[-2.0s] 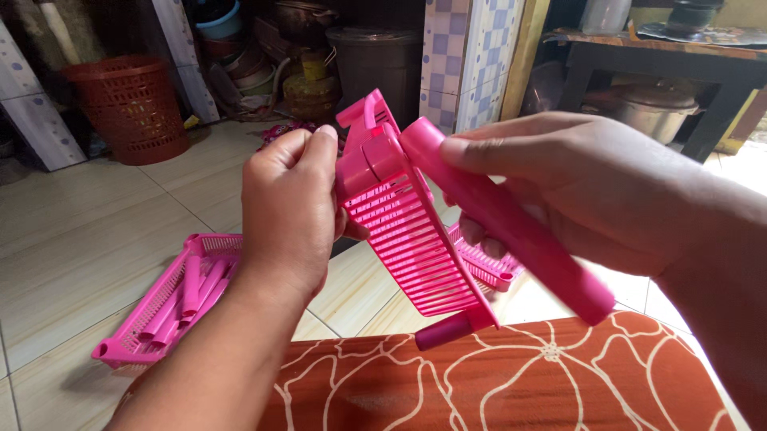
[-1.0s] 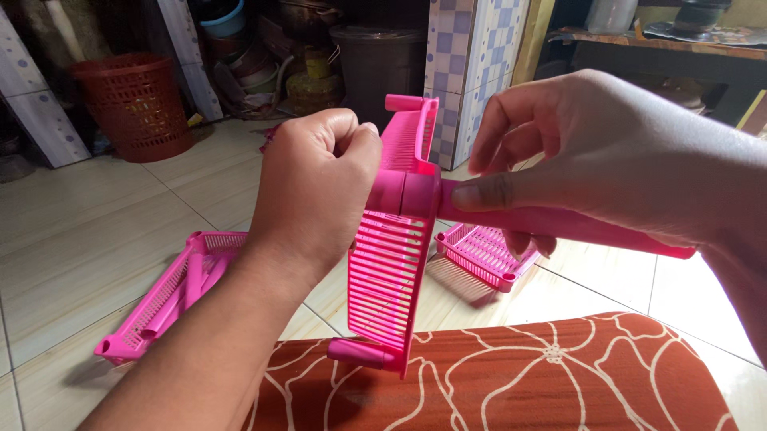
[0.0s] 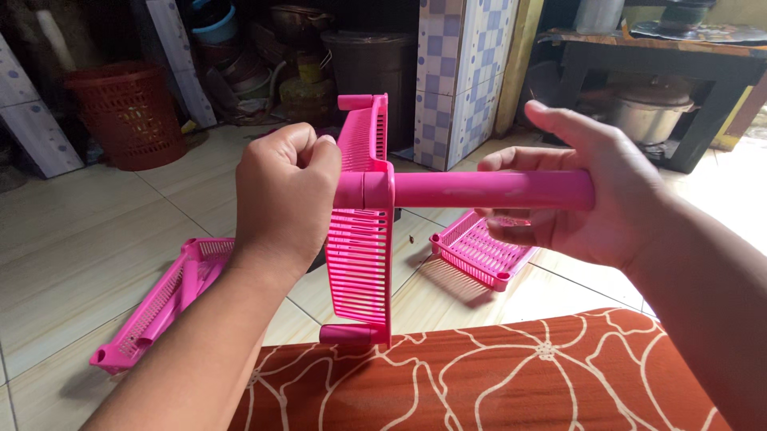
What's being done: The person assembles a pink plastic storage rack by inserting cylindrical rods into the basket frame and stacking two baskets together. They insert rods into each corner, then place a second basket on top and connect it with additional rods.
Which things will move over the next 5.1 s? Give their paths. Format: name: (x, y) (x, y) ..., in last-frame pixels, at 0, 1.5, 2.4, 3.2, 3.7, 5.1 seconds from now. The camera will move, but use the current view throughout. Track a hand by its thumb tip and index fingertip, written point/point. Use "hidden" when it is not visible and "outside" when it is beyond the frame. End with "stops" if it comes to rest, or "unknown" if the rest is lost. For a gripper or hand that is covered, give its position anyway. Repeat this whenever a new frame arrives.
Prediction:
pink slotted rack basket with feet: (362, 227) (380, 108) (384, 154) (399, 191) (387, 202) (316, 194)
pink plastic rod: (494, 190) (543, 219) (567, 169) (547, 146) (531, 129) (411, 138)
pink slotted basket with loose rods: (165, 305) (165, 305) (165, 305) (165, 305) (165, 305) (133, 304)
left hand: (324, 143)/(317, 187) (416, 206)/(381, 222) (327, 174)/(332, 151) (376, 293)/(375, 269) (210, 326)/(206, 331) (246, 362)/(262, 344)
right hand: (537, 106)/(494, 164) (376, 169)/(394, 157) (452, 235)/(455, 198) (415, 219)/(401, 245) (403, 235)/(392, 255) (322, 219)/(315, 244)

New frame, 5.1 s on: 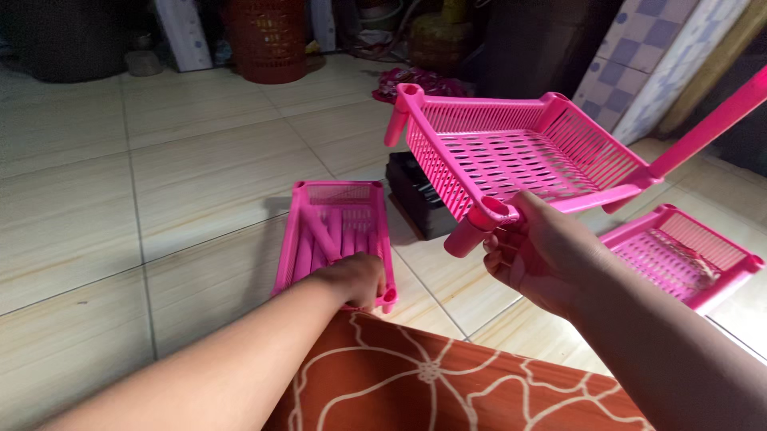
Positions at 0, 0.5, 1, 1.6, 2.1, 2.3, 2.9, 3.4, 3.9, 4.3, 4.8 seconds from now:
pink slotted rack basket with feet: (515, 162) (631, 206) (633, 220) (645, 221) outside outside outside outside outside outside outside
pink plastic rod: (713, 123) outside outside outside outside outside hidden hidden hidden outside outside
pink plastic rod: hidden hidden (359, 273) (420, 217) (538, 188) (592, 202) (689, 312) (664, 309) (577, 307) (523, 307) (531, 312)
pink slotted basket with loose rods: (338, 242) (424, 251) (470, 291) stops
left hand: (358, 309)/(373, 295) (467, 302)/(454, 284) (362, 292)/(371, 269) (435, 229)/(430, 212) (583, 182)/(554, 173) (694, 158)/(664, 167) outside outside (670, 283)/(661, 291) (577, 280)/(572, 289) (576, 279)/(562, 286)
right hand: (511, 194)/(493, 220) (606, 225)/(586, 250) (612, 239)/(586, 262) (625, 242)/(597, 259) (744, 226)/(702, 238) outside/(754, 224) outside outside (706, 247)/(694, 234) (612, 260)/(605, 247) (606, 257)/(596, 245)

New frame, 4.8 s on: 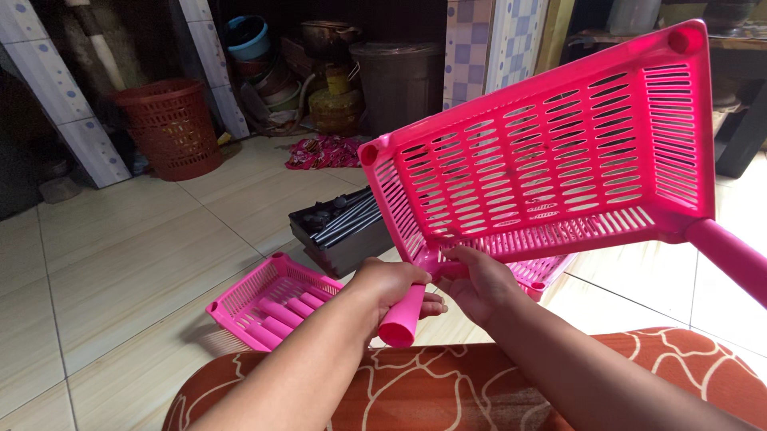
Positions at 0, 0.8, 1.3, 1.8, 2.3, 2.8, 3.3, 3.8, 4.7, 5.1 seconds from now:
pink slotted rack basket with feet: (527, 162) (491, 172) (471, 184) (433, 180) (353, 139) (376, 115) (397, 120) (424, 143) (395, 127) (382, 116)
pink plastic rod: (733, 257) (638, 89) (625, 77) (566, 112) (488, 62) (545, 25) (577, 64) (610, 78) (571, 53) (546, 18)
pink plastic rod: (407, 309) (392, 237) (406, 241) (410, 251) (486, 251) (463, 272) (468, 282) (488, 279) (474, 272) (471, 251)
left hand: (428, 272)/(427, 281) (383, 164)/(411, 181) (401, 173)/(410, 183) (399, 184)/(405, 196) (329, 199)/(330, 161) (344, 195)/(352, 153) (360, 201)/(366, 145) (380, 213)/(398, 188) (392, 230)/(391, 219) (383, 222)/(381, 218)
right hand: (451, 248)/(446, 241) (495, 220)/(485, 231) (468, 236)/(464, 275) (408, 238)/(411, 216) (456, 224)/(452, 231) (430, 248)/(418, 245) (427, 257)/(435, 271) (438, 252)/(435, 265) (468, 215)/(452, 246) (474, 202)/(449, 238)

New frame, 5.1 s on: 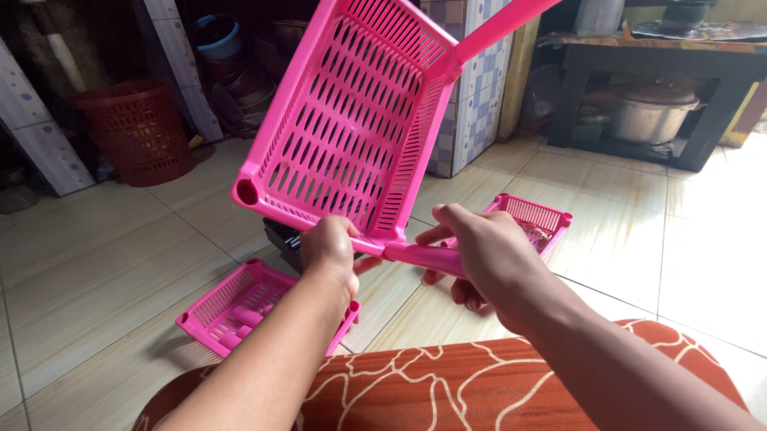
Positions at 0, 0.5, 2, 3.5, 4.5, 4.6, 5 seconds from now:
pink slotted rack basket with feet: (348, 120) (331, 151) (448, 215) (404, 207) (436, 229) (389, 219) (227, 180)
pink plastic rod: (506, 22) (454, 35) (573, 121) (456, 38) (409, 34) (354, 34) (127, 36)
pink plastic rod: (437, 257) (430, 255) (481, 293) (596, 223) (531, 134) (479, 113) (375, 104)
pink plastic rod: hidden hidden (264, 332) hidden hidden (478, 268) (491, 254)
left hand: (352, 229)/(351, 225) (344, 243)/(343, 243) (294, 338)/(294, 342) (360, 209)/(379, 236) (367, 264)/(415, 272) (344, 261)/(376, 263) (299, 228)/(308, 226)
right hand: (438, 207)/(416, 244) (431, 203)/(418, 247) (453, 289)/(444, 297) (487, 249)/(491, 275) (477, 212)/(450, 227) (489, 220)/(463, 235) (498, 236)/(477, 246)

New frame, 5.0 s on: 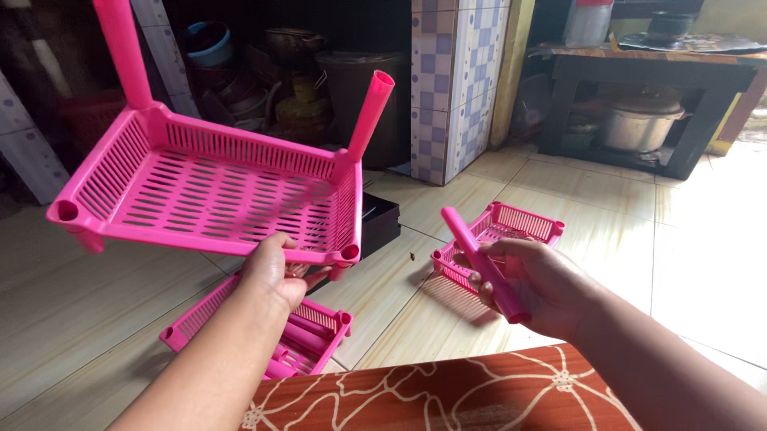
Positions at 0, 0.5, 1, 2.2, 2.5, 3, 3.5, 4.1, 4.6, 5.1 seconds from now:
pink slotted rack basket with feet: (222, 192) (232, 163) (231, 137) (278, 126) (263, 124) (241, 149) (243, 151) (356, 177) (442, 180) (465, 197)
pink plastic rod: (123, 50) (106, 25) hidden hidden hidden hidden (125, 26) (249, 58) (391, 71) (407, 77)
pink plastic rod: (369, 116) (399, 83) (439, 96) (510, 116) (488, 96) (420, 79) (429, 79) (455, 47) (549, 82) (552, 94)
pink plastic rod: (484, 265) (451, 258) (430, 264) (447, 270) (446, 257) (417, 232) (416, 248) (376, 217) (432, 160) (421, 163)
left hand: (294, 239)/(303, 236) (314, 228)/(311, 212) (326, 221)/(300, 198) (354, 222)/(345, 211) (339, 214)/(328, 202) (319, 223)/(304, 202) (325, 230)/(310, 191) (365, 212)/(380, 224) (387, 182)/(372, 195) (451, 192)/(432, 188)
right hand: (491, 246)/(470, 256) (459, 244)/(449, 243) (423, 252)/(420, 249) (445, 254)/(440, 261) (451, 216)/(443, 245) (444, 206)/(408, 216) (440, 231)/(408, 237) (423, 206)/(407, 224) (466, 196)/(444, 220) (465, 204)/(454, 221)

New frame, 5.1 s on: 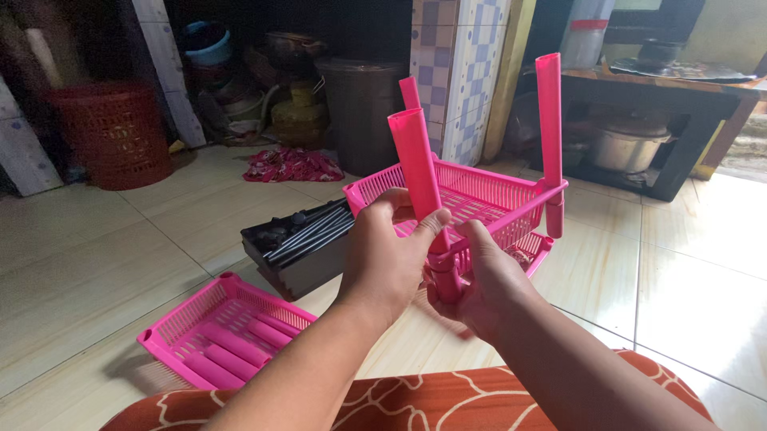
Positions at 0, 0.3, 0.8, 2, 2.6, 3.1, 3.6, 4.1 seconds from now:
pink slotted rack basket with feet: (461, 215) (452, 220) (443, 234) (420, 305) (415, 333) (418, 330) (417, 329) (375, 291)
pink plastic rod: (410, 95) (392, 107) (387, 144) hidden hidden hidden hidden hidden
pink plastic rod: (550, 120) (537, 126) (521, 137) hidden (506, 244) (507, 247) (508, 245) (435, 189)
pink plastic rod: (419, 180) (417, 190) (425, 155) (435, 149) (429, 199) (429, 204) (428, 201) (321, 159)
left hand: (449, 210)/(430, 205) (445, 224)/(430, 218) (447, 186)/(439, 186) (473, 231)/(449, 198) (442, 318)/(424, 260) (446, 325)/(416, 266) (441, 316)/(417, 266) (350, 215)/(349, 205)
right hand: (460, 222)/(449, 238) (463, 231)/(458, 250) (468, 205)/(439, 233) (465, 248)/(453, 181) (447, 309)/(449, 248) (447, 335)/(447, 263) (440, 325)/(438, 261) (551, 210)/(528, 207)

